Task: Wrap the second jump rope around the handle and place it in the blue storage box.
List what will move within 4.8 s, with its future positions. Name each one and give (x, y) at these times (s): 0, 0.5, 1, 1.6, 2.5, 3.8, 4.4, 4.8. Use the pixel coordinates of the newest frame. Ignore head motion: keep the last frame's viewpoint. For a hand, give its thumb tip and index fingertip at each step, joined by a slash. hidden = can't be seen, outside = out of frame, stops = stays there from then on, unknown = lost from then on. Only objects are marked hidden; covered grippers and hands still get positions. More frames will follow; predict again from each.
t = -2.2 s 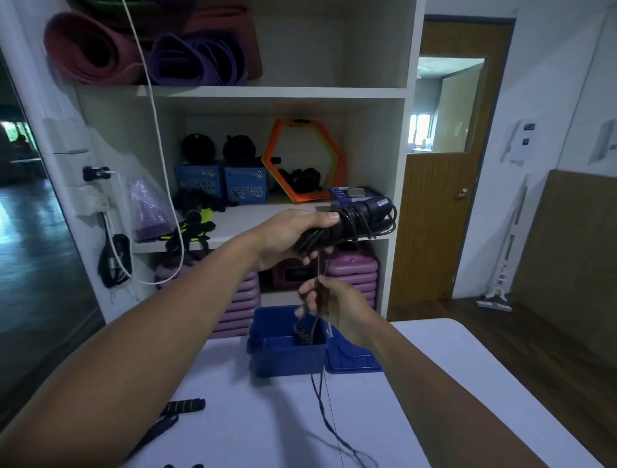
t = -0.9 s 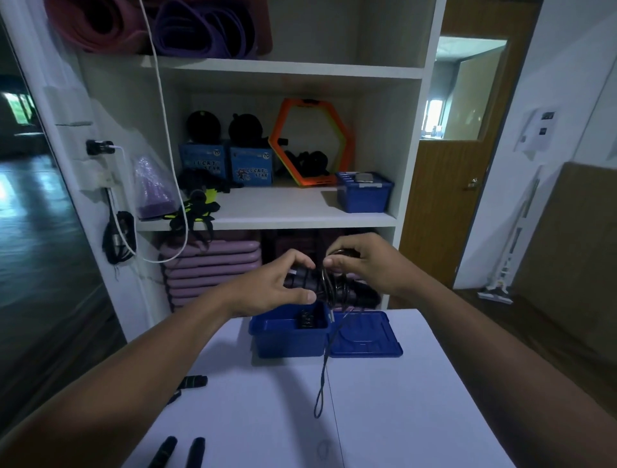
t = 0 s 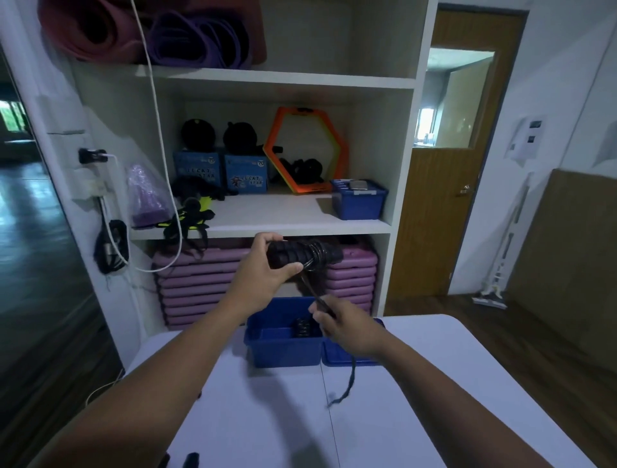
black jump rope: (307, 255) (325, 294) (315, 284) (304, 281) (308, 266) (302, 269) stops
left hand: (300, 266)/(283, 240) (307, 303)/(305, 269) (290, 274)/(297, 241) (327, 304)/(307, 261) (310, 280)/(317, 238) (290, 258)/(303, 239) (320, 283)/(306, 246) (299, 267)/(307, 243)
right hand: (315, 311)/(312, 315) (337, 260)/(334, 267) (331, 267)/(328, 273) (317, 274)/(313, 277) (329, 249)/(322, 250) (330, 253)/(320, 240) (318, 254)/(313, 241) (328, 241)/(327, 246)

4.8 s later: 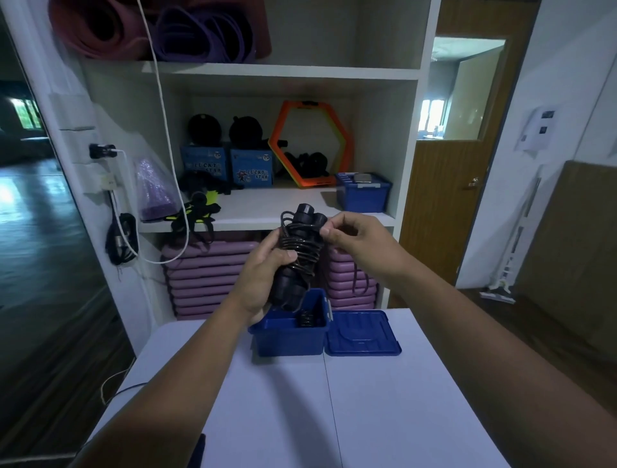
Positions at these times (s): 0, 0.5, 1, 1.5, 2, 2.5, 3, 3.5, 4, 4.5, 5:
black jump rope: (299, 257) (301, 250) (290, 245) (297, 245) (295, 238) (295, 240) (287, 239) (285, 240) (284, 244) (261, 240) (238, 252)
left hand: (296, 256)/(304, 233) (292, 235)/(308, 208) (292, 241)/(289, 215) (316, 259)/(284, 201) (316, 240)/(296, 188) (306, 230)/(298, 186) (293, 215)/(292, 194) (293, 214)/(292, 197) (294, 217)/(284, 209) (272, 222)/(260, 208) (238, 229)/(227, 218)
right hand: (324, 231)/(323, 235) (319, 224)/(320, 229) (316, 224)/(314, 205) (303, 221)/(307, 210) (312, 211)/(306, 195) (315, 189)/(314, 188) (323, 204)/(316, 211) (342, 174)/(344, 205) (306, 176)/(310, 198) (292, 219)/(306, 228) (273, 219)/(258, 234)

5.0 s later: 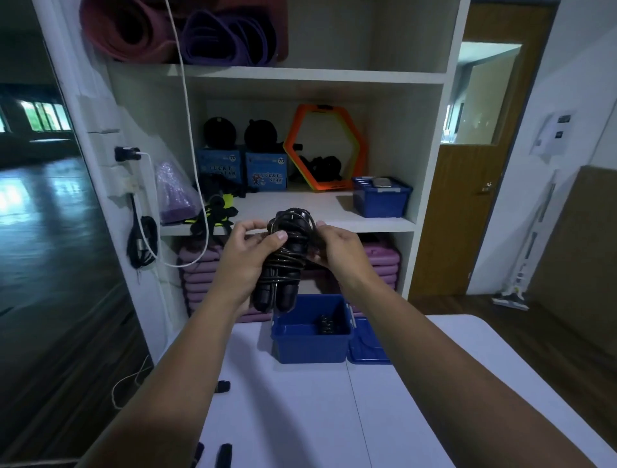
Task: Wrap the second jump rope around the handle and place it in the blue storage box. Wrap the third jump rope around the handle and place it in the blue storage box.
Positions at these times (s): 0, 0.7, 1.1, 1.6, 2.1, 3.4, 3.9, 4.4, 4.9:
black jump rope: (283, 259) (293, 302) (311, 293) (310, 322) (308, 331) (305, 325) stops
jump rope with dark navy handles: (224, 455) (224, 455) (224, 455) (224, 455) (224, 455) (224, 455) outside outside outside
left hand: (284, 235)/(271, 224) (302, 297)/(292, 289) (319, 289)/(310, 289) (315, 319)/(304, 321) (310, 329)/(301, 335) (238, 356)/(238, 354) outside/(186, 459) (176, 457)/(178, 445) (149, 456)/(142, 445)
right hand: (317, 225)/(300, 241) (319, 281)/(313, 286) (348, 293)/(347, 299) (350, 321)/(352, 321) (350, 321)/(351, 321) (283, 361)/(284, 363) outside outside outside

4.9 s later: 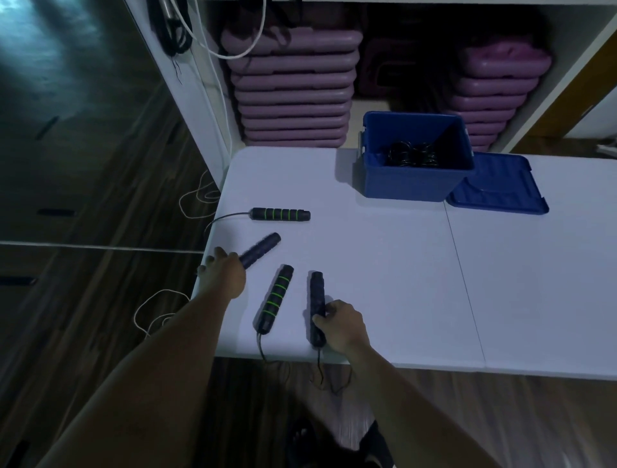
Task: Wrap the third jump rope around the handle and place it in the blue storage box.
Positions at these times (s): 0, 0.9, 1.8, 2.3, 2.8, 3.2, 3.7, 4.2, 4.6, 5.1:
jump rope with dark navy handles: (317, 309) (320, 294) (402, 244) (433, 250) (451, 166) (422, 110) (381, 95) (397, 168) (412, 222) (437, 183)
left hand: (241, 270)/(232, 261) (289, 326)/(284, 326) (457, 333)/(424, 318) (477, 290)/(557, 244) (527, 241)/(520, 218) outside (521, 73)/(499, 101) (504, 212)/(434, 166) (539, 245)/(507, 261) outside/(572, 224)
right hand: (317, 314)/(322, 309) (346, 334)/(339, 335) (457, 300)/(436, 291) (526, 319)/(505, 309) outside outside (570, 287)/(579, 311) (532, 276)/(527, 284) (549, 243)/(548, 255) (616, 203)/(602, 219)

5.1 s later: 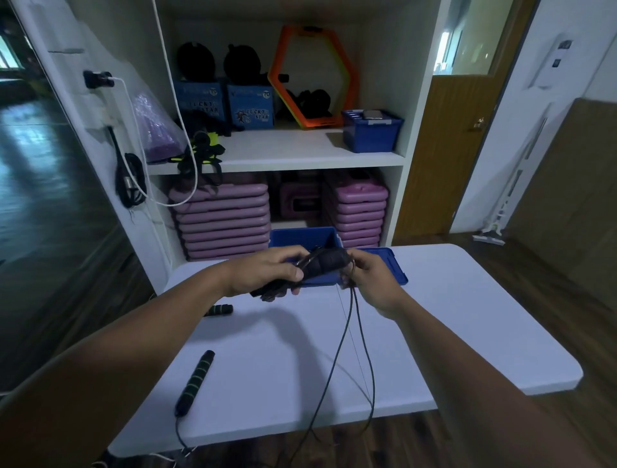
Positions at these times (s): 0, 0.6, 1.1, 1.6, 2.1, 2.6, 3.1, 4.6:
jump rope with dark navy handles: (307, 268) (291, 248) (320, 263) (298, 217) (310, 288) (307, 239) (300, 243) (273, 239)
left hand: (304, 275)/(312, 270) (293, 262)/(281, 240) (304, 278)/(320, 254) (302, 218)/(288, 215) (299, 302)/(310, 279) (299, 246)/(303, 232) (302, 256)/(292, 237) (266, 241)/(270, 229)
right hand: (337, 260)/(332, 267) (330, 285)/(323, 284) (346, 252)/(338, 258) (335, 286)/(333, 295) (337, 272)/(330, 275) (332, 254)/(321, 267) (315, 275)/(306, 269) (289, 242)/(288, 250)

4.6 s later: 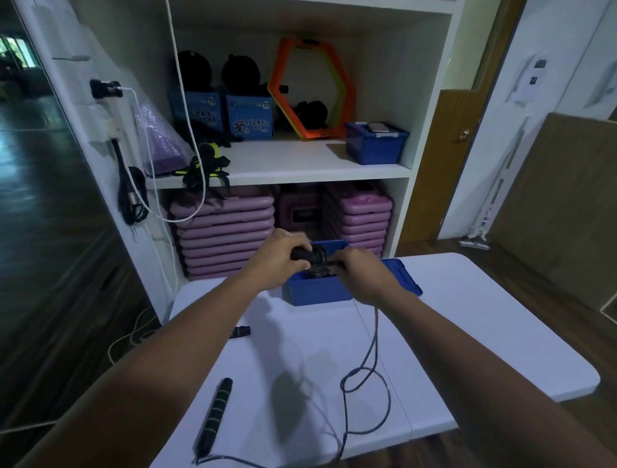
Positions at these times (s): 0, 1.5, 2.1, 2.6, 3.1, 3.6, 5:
jump rope with dark navy handles: (316, 261) (324, 270) (314, 247) (321, 251) (313, 237) (304, 295) (274, 281)
jump rope with green-striped handles: (213, 418) (263, 418) (327, 419) (257, 314) stops
left hand: (308, 263)/(310, 249) (315, 258)/(326, 257) (309, 236)/(306, 228) (314, 236)/(313, 236) (302, 225)/(302, 229) (292, 288)/(292, 291) (289, 343)/(273, 340)
right hand: (335, 264)/(333, 272) (338, 258)/(335, 263) (329, 241)/(329, 245) (341, 260)/(343, 264) (345, 263)/(345, 266) (341, 284)/(340, 287) (335, 321)/(335, 319)

